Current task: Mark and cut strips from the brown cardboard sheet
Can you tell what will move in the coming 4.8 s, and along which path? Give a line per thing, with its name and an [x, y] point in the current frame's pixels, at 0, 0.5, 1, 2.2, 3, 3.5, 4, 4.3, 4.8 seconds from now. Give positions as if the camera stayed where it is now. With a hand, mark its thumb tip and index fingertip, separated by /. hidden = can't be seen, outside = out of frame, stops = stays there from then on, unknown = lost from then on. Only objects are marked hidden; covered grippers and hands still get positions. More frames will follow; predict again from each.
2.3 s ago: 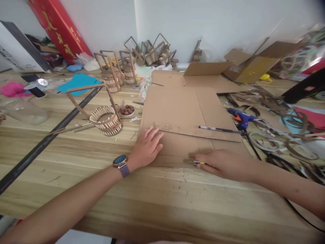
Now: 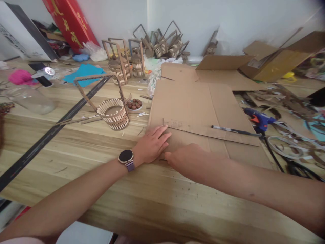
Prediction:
yellow and black utility knife: [168, 160] [168, 160] hidden [165, 161] [160, 161] [175, 164] [164, 162] [157, 161] [157, 161]
left hand: [167, 143]/[170, 134] [168, 146]/[173, 138] [169, 145]/[174, 138] [171, 144]/[176, 138] [170, 150]/[179, 141] [173, 147]/[179, 141] [173, 146]/[178, 139] unknown

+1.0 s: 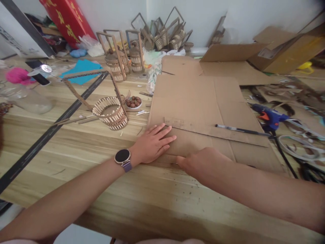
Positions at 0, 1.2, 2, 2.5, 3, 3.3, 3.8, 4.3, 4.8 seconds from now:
yellow and black utility knife: hidden [165, 162] [160, 163] [176, 165] [164, 163] [158, 162] [157, 162] [157, 163] [188, 158]
left hand: [169, 146]/[175, 138] [172, 144]/[177, 138] [171, 150]/[180, 141] stops

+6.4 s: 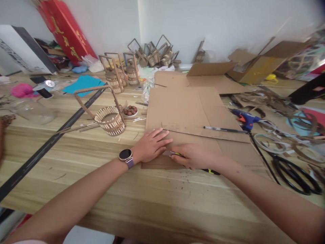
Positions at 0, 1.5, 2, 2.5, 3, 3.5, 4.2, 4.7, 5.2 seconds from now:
yellow and black utility knife: [178, 155] [147, 165] [147, 165] [149, 165] [163, 164] [150, 164] [165, 164] [200, 140] [212, 142]
right hand: [172, 157]/[178, 163] [159, 162]/[157, 165] [159, 163]/[157, 166] [162, 164]/[159, 167] [168, 164]/[169, 165] [161, 161]/[160, 164] [179, 165]/[175, 167] [205, 142]/[203, 133] [258, 162]/[254, 157]

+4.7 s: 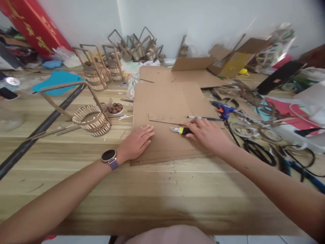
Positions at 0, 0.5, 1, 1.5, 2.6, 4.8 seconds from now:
yellow and black utility knife: [185, 131] [195, 132] [195, 132] [195, 132] [177, 131] hidden
large brown cardboard sheet: [172, 118] [173, 117] [173, 118] [172, 118] [164, 115] [170, 115]
left hand: [150, 140]/[154, 133] [135, 156]/[132, 145] [140, 162]/[137, 149] [135, 159]/[132, 144] [117, 154]/[112, 145] [150, 137]/[147, 125]
right hand: [189, 133]/[187, 124] [233, 145]/[230, 141] [235, 149]/[229, 141] [235, 154]/[224, 142] [180, 136]/[177, 133] unknown

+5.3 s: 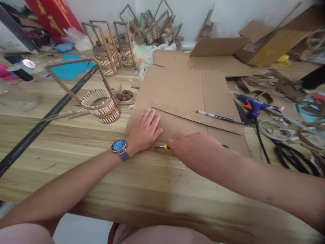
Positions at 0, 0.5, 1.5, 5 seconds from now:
yellow and black utility knife: [168, 146] [178, 149] [201, 155] [288, 178]

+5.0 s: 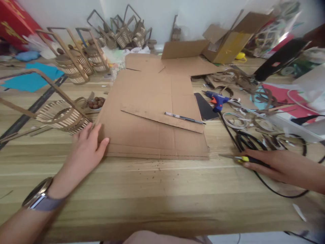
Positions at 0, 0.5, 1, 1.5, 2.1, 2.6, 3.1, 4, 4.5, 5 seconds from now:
yellow and black utility knife: [248, 160] [163, 154] [125, 155] [118, 158] [162, 155] [164, 153] [211, 143] [181, 127] stops
left hand: [107, 136]/[105, 121] [114, 143]/[113, 141] [120, 136]/[124, 128] [122, 137]/[125, 127] [123, 139]/[128, 128] [141, 143]/[142, 127] [139, 142]/[139, 127] [110, 155]/[111, 143] [100, 158]/[103, 143] unknown
right hand: [248, 157]/[238, 157] [164, 154]/[169, 154] [132, 157]/[138, 154] [137, 159]/[136, 158] [182, 156]/[175, 158] [185, 155]/[173, 155] [208, 147]/[203, 144] [218, 145]/[212, 139] [220, 151]/[216, 147] [218, 155]/[211, 143]

